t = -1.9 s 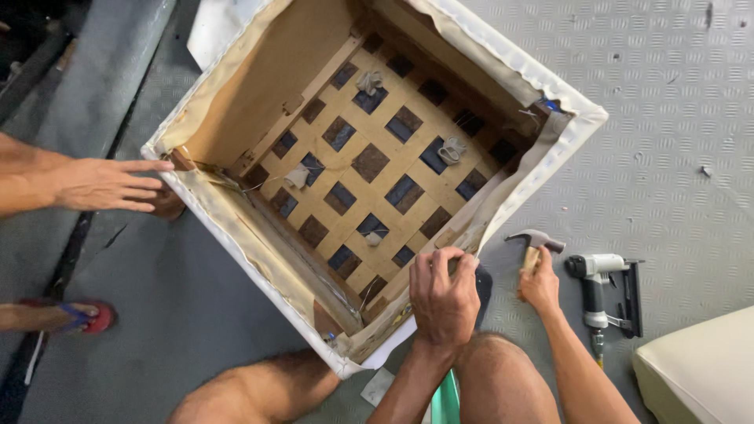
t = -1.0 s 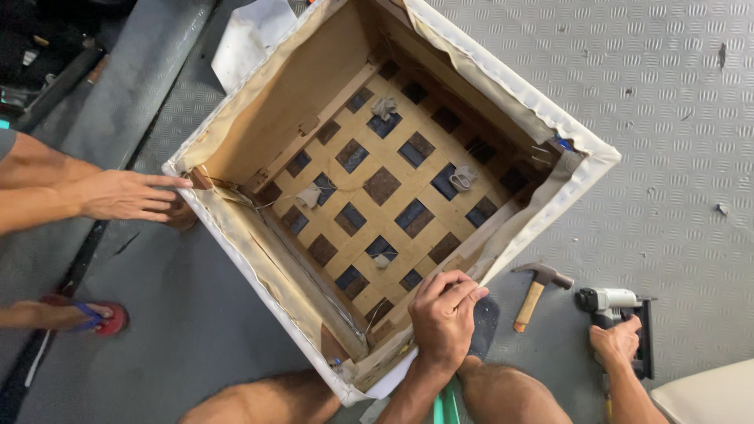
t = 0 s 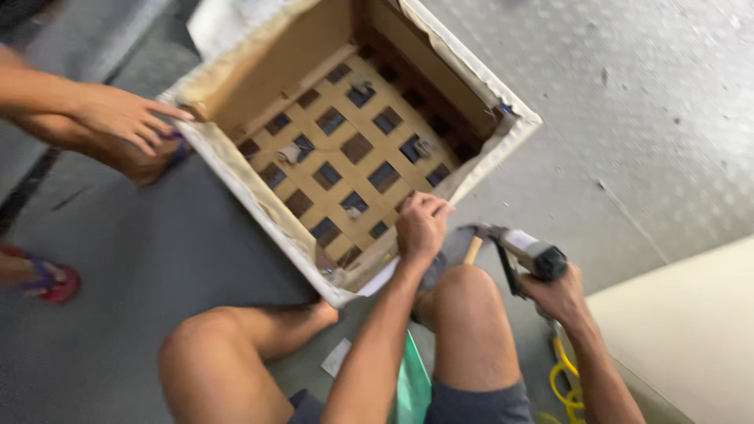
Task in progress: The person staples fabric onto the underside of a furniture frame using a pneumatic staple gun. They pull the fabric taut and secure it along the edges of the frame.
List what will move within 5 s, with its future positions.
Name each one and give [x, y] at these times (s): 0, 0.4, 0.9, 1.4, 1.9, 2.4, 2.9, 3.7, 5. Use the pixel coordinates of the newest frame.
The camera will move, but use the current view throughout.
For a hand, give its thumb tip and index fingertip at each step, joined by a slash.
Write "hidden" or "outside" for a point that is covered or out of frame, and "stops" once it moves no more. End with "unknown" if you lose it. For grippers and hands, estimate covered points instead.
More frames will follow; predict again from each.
pneumatic staple gun: [527, 256] [510, 234] [515, 230] [510, 225] [503, 219] [505, 227] [496, 225] [491, 242] [503, 227]
left hand: [450, 207]/[444, 206] [445, 203]/[440, 206] [459, 208]/[445, 205] [450, 200]/[444, 205] [451, 200]/[447, 205] [451, 201]/[447, 202] [451, 202]/[448, 202] [431, 219]/[427, 221] [445, 214]/[439, 221]
right hand: [523, 278]/[532, 274] [507, 256]/[513, 251] [511, 254]/[505, 234] [508, 248]/[504, 230] [504, 240]/[499, 227] [505, 250]/[500, 234] [495, 246]/[493, 234] [490, 266]/[489, 248] [503, 248]/[498, 231]

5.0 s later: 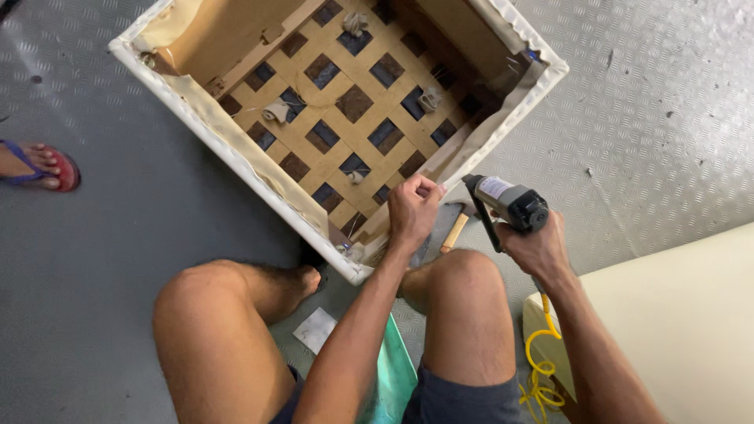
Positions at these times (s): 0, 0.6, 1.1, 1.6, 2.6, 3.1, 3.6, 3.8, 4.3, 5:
pneumatic staple gun: [507, 205] [507, 210] [500, 212] [504, 230] [478, 233] [487, 231] [491, 251] [486, 259] [491, 265] [446, 288]
wooden furniture frame with white fabric cover: [344, 100] [343, 103] [344, 103] [344, 102] [344, 105] [347, 111] [348, 104] [345, 107] [348, 103] [357, 117]
left hand: [444, 185]/[435, 192] [445, 186]/[437, 193] [446, 185]/[438, 193] [429, 208]/[421, 209] [426, 203]/[419, 207] [421, 202]/[412, 205] [378, 262]/[376, 261] [379, 258]/[368, 261] [419, 235]/[410, 236] [392, 251]/[381, 243]
right hand: [502, 227]/[498, 208] [502, 232]/[499, 217] [494, 228]/[497, 218] [498, 255]/[493, 235] [479, 257]/[473, 239] [478, 255]/[475, 236] [484, 277]/[478, 260] [481, 285]/[475, 265] [482, 291]/[478, 272] [446, 312]/[456, 307]

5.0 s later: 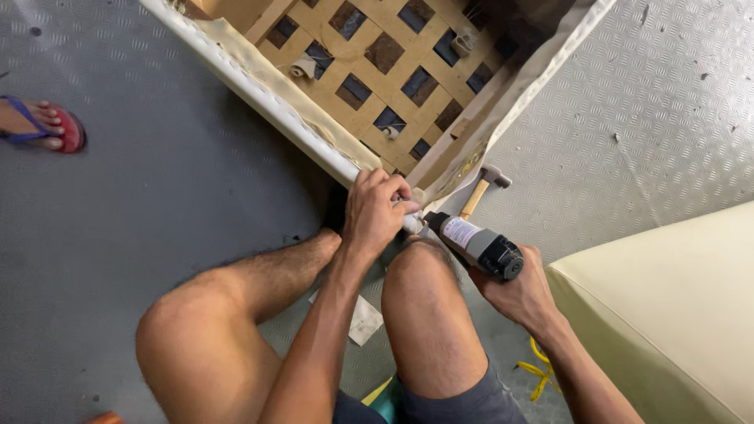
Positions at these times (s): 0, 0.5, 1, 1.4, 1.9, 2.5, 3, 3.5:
pneumatic staple gun: [474, 244] [509, 263] [536, 256] [513, 237] [495, 214] [495, 212] [518, 201] [528, 219]
wooden furniture frame with white fabric cover: [383, 59] [381, 58] [382, 41] [389, 41] [382, 46] stops
left hand: [417, 206]/[405, 197] [445, 230]/[435, 204] [458, 189]/[451, 192] [450, 183]/[431, 194] [449, 182]/[432, 190] [446, 187]/[430, 197] [448, 187]/[433, 196] [451, 189]/[437, 192]
right hand: [473, 267]/[484, 263] [503, 286]/[514, 284] [528, 280]/[538, 281] [507, 256]/[518, 256] [492, 234]/[503, 232] [490, 229]/[501, 232] [513, 223]/[522, 220] [516, 243]/[526, 240]

